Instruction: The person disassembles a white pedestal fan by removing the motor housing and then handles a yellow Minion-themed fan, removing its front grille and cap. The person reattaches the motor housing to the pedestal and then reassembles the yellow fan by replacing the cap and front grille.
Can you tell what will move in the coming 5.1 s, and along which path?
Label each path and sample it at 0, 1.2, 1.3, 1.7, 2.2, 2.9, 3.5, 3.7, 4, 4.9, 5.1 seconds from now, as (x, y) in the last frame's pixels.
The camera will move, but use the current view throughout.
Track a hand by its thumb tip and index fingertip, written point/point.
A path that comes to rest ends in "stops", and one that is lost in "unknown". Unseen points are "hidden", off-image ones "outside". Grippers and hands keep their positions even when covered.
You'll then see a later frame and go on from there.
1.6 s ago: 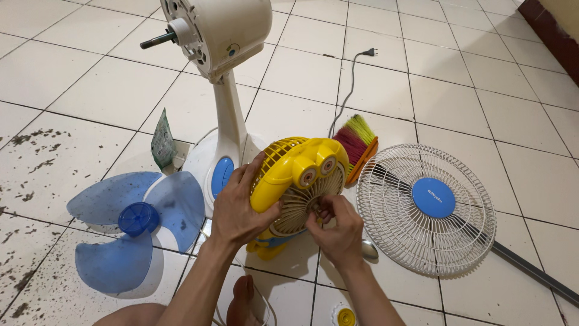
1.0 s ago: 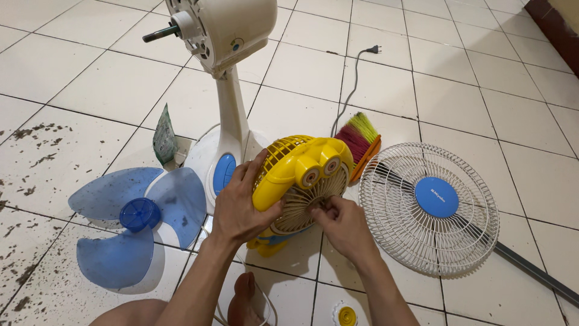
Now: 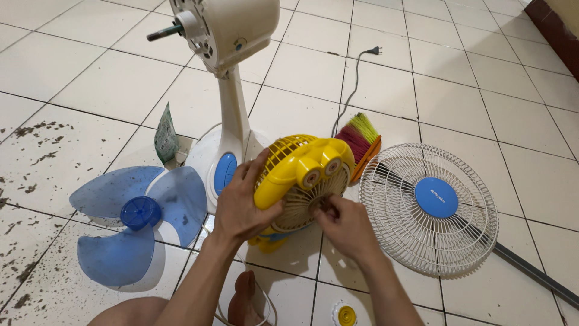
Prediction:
yellow Minion fan: (301, 187) (331, 173) (335, 170) (332, 170) (333, 173) (338, 184) (299, 182) (293, 182) (293, 177) (299, 177) (298, 177)
left hand: (280, 201)/(265, 149) (251, 170)/(256, 151) (251, 176)/(257, 149) (246, 175)/(254, 151) (248, 172)/(256, 161) (248, 172)/(264, 176) (270, 189)/(244, 142) (270, 198)/(250, 151) (274, 196)/(252, 154) (285, 207)/(265, 162) (285, 208)/(266, 163)
right hand: (314, 210)/(322, 211) (422, 170)/(430, 139) (430, 171)/(439, 140) (433, 170)/(434, 140) (433, 173)/(437, 142) (429, 177)/(437, 146) (351, 181)/(358, 159) (336, 193)/(343, 164) (307, 209)/(330, 178) (313, 211)/(322, 199) (313, 212)/(322, 198)

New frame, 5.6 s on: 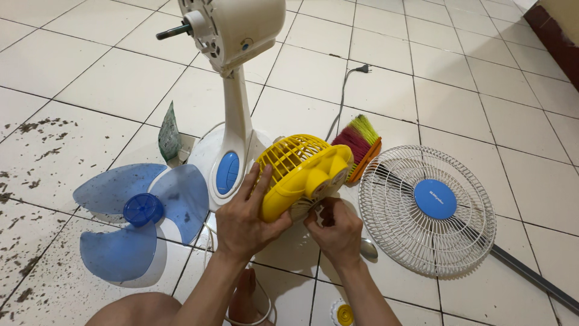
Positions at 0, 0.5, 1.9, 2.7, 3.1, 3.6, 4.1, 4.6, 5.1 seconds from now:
yellow Minion fan: (300, 179) (298, 183) (291, 182) (308, 186) (305, 184) (316, 185) (328, 188) (321, 190) (291, 199)
left hand: (285, 208)/(267, 165) (296, 210)/(279, 157) (258, 162)/(244, 138) (211, 142)/(226, 131) (203, 140)/(221, 129) (186, 139)/(213, 132) (181, 145)/(215, 143) (190, 147)/(216, 142) (230, 161)/(228, 154)
right hand: (309, 212)/(322, 207) (314, 215)/(325, 207) (369, 179)/(363, 167) (417, 169)/(407, 160) (417, 172)/(408, 162) (452, 181)/(444, 161) (456, 182)/(451, 162) (453, 183)/(452, 164) (375, 179)/(376, 169)

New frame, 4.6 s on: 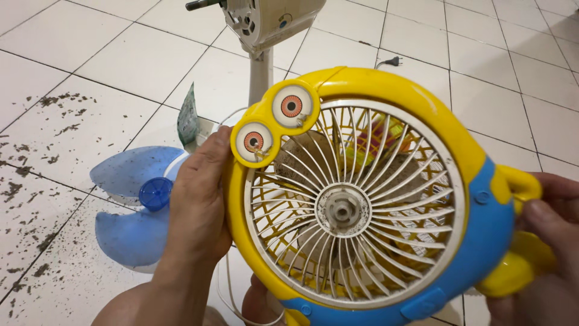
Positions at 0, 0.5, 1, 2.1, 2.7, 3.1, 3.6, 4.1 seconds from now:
yellow Minion fan: (366, 199) (323, 202) (324, 204) (322, 196) (328, 197) (320, 196) (321, 198) (316, 204)
left hand: (218, 136)/(248, 133) (261, 155)/(256, 145) (271, 178)/(255, 150) (315, 199)/(277, 161) (324, 202)/(288, 164) (321, 198)/(283, 163) (317, 198)/(281, 159) (293, 181)/(251, 160)
right hand: (535, 208)/(530, 182) (420, 188)/(421, 176) (422, 192)/(426, 175) (352, 209)/(370, 191) (362, 213)/(355, 215) (340, 227)/(344, 220) (339, 235)/(344, 231) (342, 235)/(347, 231)

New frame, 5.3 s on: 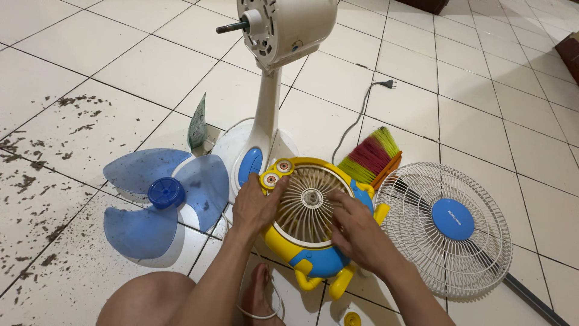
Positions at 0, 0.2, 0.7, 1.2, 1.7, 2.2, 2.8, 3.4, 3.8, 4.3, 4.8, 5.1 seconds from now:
yellow Minion fan: (312, 213) (311, 215) (312, 217) (315, 217) (319, 197) (316, 176) (321, 203) (321, 203) (327, 203) (325, 201) (324, 203) (321, 203)
left hand: (286, 180)/(258, 183) (286, 181)/(260, 184) (287, 186)/(259, 182) (288, 185)/(262, 186) (290, 182)/(263, 161) (240, 166)/(249, 164) (252, 194)/(252, 162) (233, 174)/(240, 129) (243, 181)/(258, 136) (245, 180)/(256, 138) (242, 181)/(255, 142) (241, 178)/(255, 146)
right hand: (334, 231)/(336, 222) (335, 230)/(337, 224) (340, 229)/(342, 223) (388, 205)/(382, 208) (398, 202)/(388, 195) (394, 209)/(398, 196) (399, 199)/(373, 201) (403, 199)/(383, 193) (415, 195)/(394, 180) (411, 198)/(395, 184) (409, 198)/(393, 186) (406, 197)/(390, 185)

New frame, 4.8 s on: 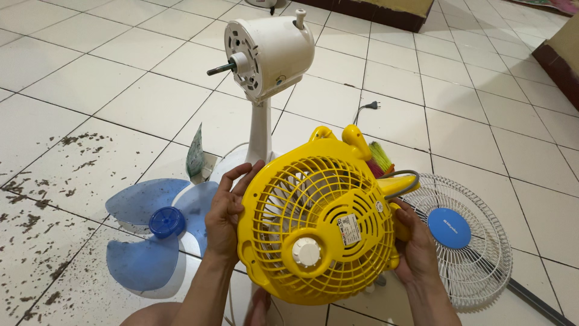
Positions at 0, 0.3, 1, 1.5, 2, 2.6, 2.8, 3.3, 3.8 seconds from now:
yellow Minion fan: (319, 220) (317, 220) (316, 221) (312, 221) (310, 222) (310, 219) (307, 220) (305, 214) (305, 200)
left hand: (238, 205)/(249, 166) (238, 202)/(249, 169) (240, 200)/(252, 174) (236, 197)/(250, 175) (235, 197)/(250, 175) (236, 198)/(250, 177) (238, 196)/(252, 179) (233, 192)/(254, 184) (238, 192)/(249, 165)
right hand: (403, 210)/(388, 198) (400, 209)/(384, 198) (395, 211)/(380, 199) (395, 208)/(379, 193) (393, 208)/(378, 194) (394, 210)/(381, 189) (389, 212)/(376, 192) (389, 214)/(379, 191) (383, 212)/(368, 201)

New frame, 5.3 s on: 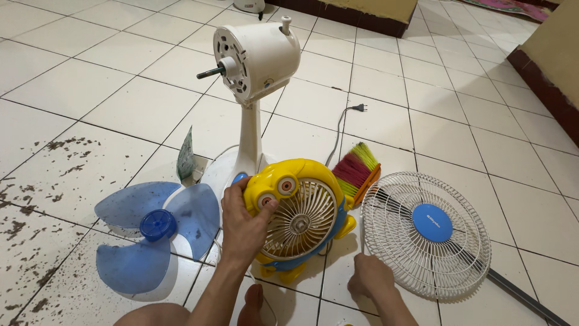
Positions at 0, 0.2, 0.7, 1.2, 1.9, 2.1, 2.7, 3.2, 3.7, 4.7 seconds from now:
white plastic locking ring: hidden outside outside outside outside (348, 305) (346, 212) (342, 222) (337, 225) (339, 291)
metal spoon: (364, 249) (357, 248) (351, 248) (353, 250) (358, 257) stops
right hand: (357, 292)/(362, 273) (355, 280)/(359, 270) (349, 279)/(355, 268) (356, 266)/(355, 264) (339, 324)/(353, 294) outside/(351, 304) (345, 219)/(346, 204) (330, 234)/(346, 224) (323, 241)/(340, 205) outside

